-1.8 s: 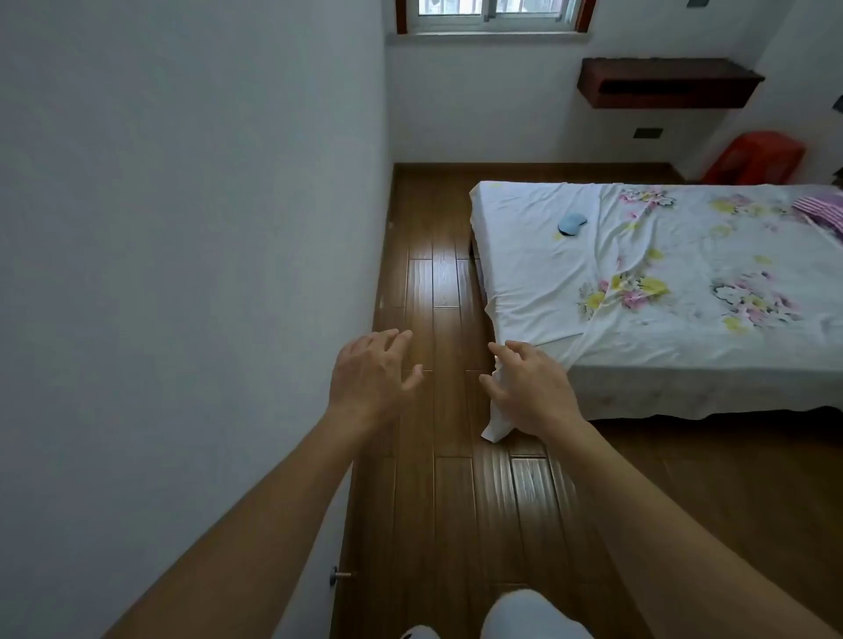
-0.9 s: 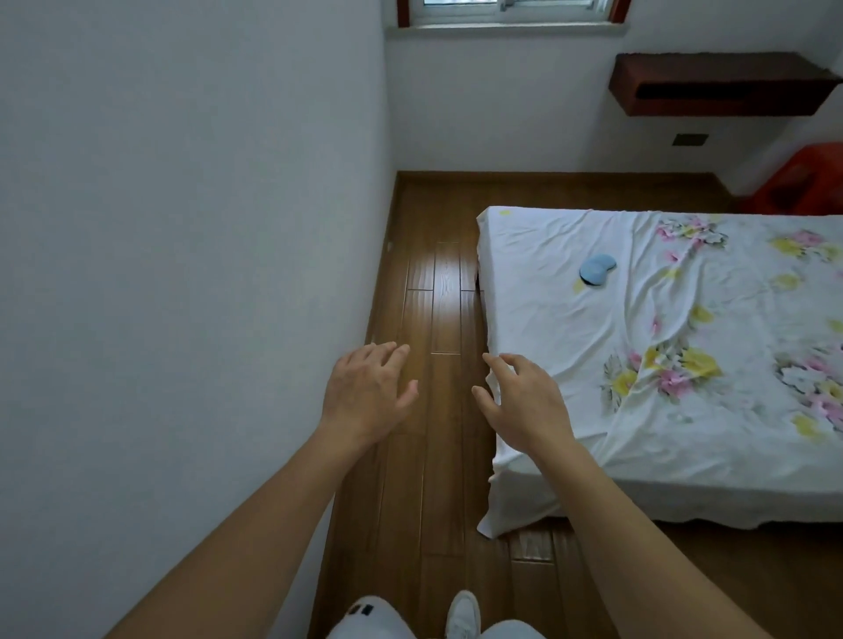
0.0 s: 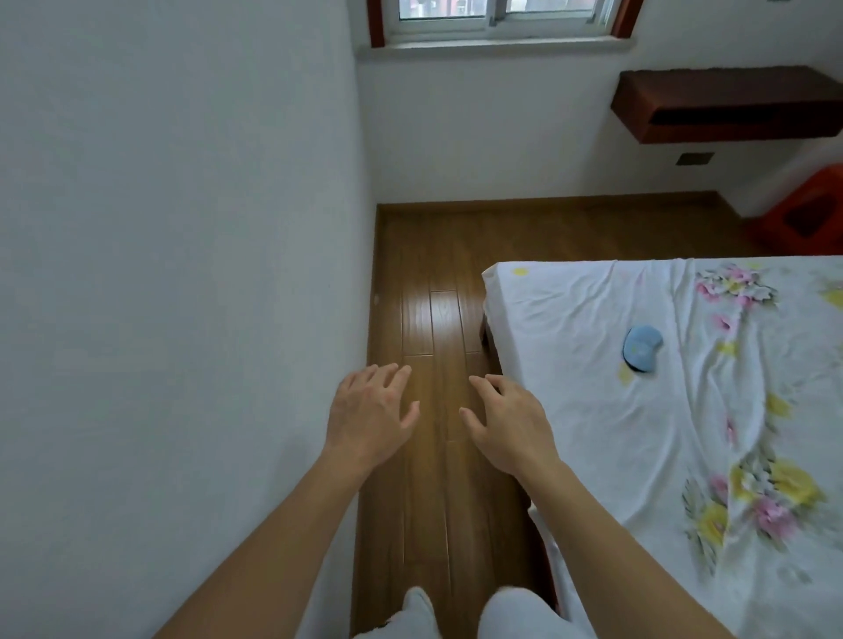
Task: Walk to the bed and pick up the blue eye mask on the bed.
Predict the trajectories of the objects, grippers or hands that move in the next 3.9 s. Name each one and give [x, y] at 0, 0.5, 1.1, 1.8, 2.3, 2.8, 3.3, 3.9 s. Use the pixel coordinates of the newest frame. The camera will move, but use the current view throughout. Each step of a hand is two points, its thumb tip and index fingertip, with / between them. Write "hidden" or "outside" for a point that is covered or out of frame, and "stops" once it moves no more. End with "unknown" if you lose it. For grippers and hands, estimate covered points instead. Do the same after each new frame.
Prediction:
blue eye mask: [641, 348] [641, 348] [641, 348] [641, 348] [641, 348] [643, 345] [644, 350] [661, 331]
left hand: [418, 402]/[404, 368] [443, 284]/[435, 264] [547, 218]/[546, 207] [611, 252]/[626, 250] [608, 308]/[628, 310] [626, 336]/[642, 343] [645, 341]/[647, 346] [644, 327]/[647, 317]
right hand: [462, 408]/[473, 378] [475, 293]/[486, 278] [563, 234]/[576, 230] [662, 275]/[682, 282] [653, 330]/[666, 334] [624, 356]/[648, 355] [632, 363]/[646, 359] [675, 335]/[678, 334]

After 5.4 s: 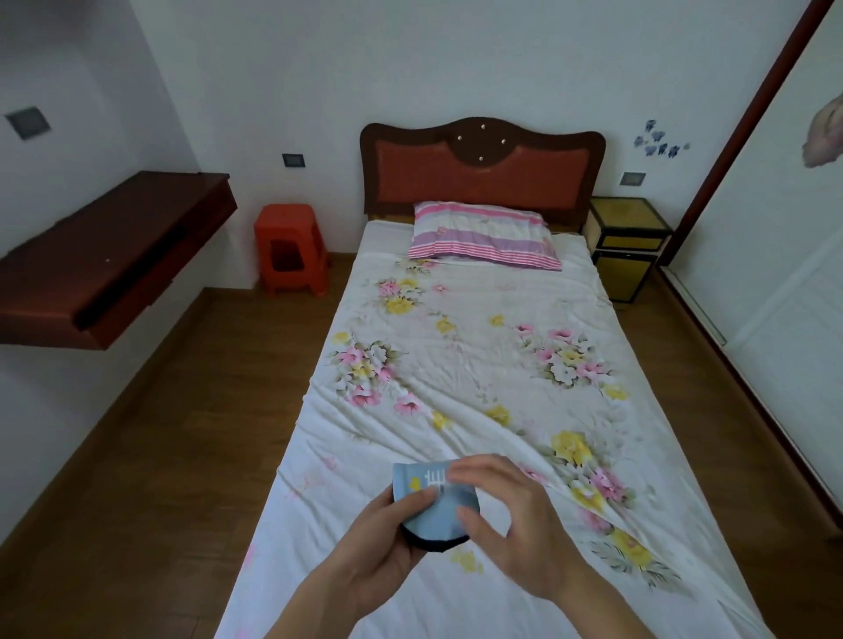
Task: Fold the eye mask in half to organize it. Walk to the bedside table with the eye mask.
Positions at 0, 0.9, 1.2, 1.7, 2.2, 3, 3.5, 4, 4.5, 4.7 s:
blue eye mask: [436, 502] [452, 525] [468, 525] outside outside hidden hidden outside outside outside
left hand: [438, 501]/[443, 489] [463, 531]/[457, 521] [473, 528]/[471, 523] outside outside unknown
right hand: [457, 507]/[446, 478] [491, 516]/[475, 518] [504, 516]/[487, 521] outside outside unknown

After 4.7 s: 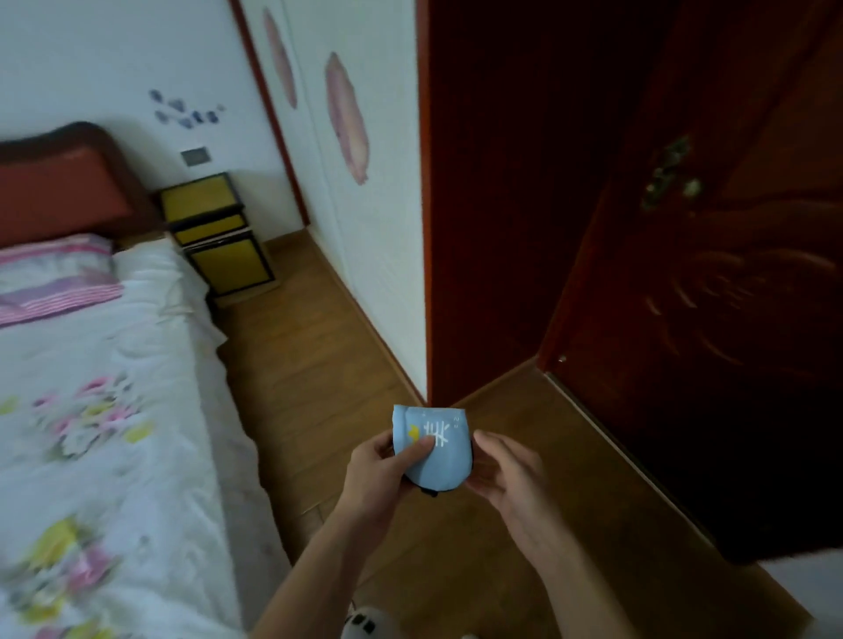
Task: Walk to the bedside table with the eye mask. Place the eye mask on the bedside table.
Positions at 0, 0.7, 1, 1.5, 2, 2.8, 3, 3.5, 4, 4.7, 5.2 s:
blue eye mask: [432, 448] [271, 345] [207, 289] [210, 231] [193, 177] [129, 141] [133, 139] [152, 121] [158, 126] [183, 183] [194, 200]
left hand: [432, 446]/[425, 440] [264, 334]/[265, 343] [198, 275]/[203, 287] [203, 221]/[205, 233] [187, 164]/[190, 178] [123, 135]/[128, 143] [128, 134]/[132, 141] [148, 115]/[151, 123] [155, 122]/[157, 128] [179, 181]/[178, 187] [190, 199]/[180, 201]
right hand: [473, 443]/[462, 440] [298, 327]/[293, 336] [235, 276]/[233, 284] [227, 222]/[225, 229] [210, 169]/[209, 177] [158, 139]/[156, 147] [162, 138]/[160, 147] [177, 118]/[174, 123] [183, 126]/[182, 129] [193, 172]/[197, 171] [202, 200]/[209, 193]

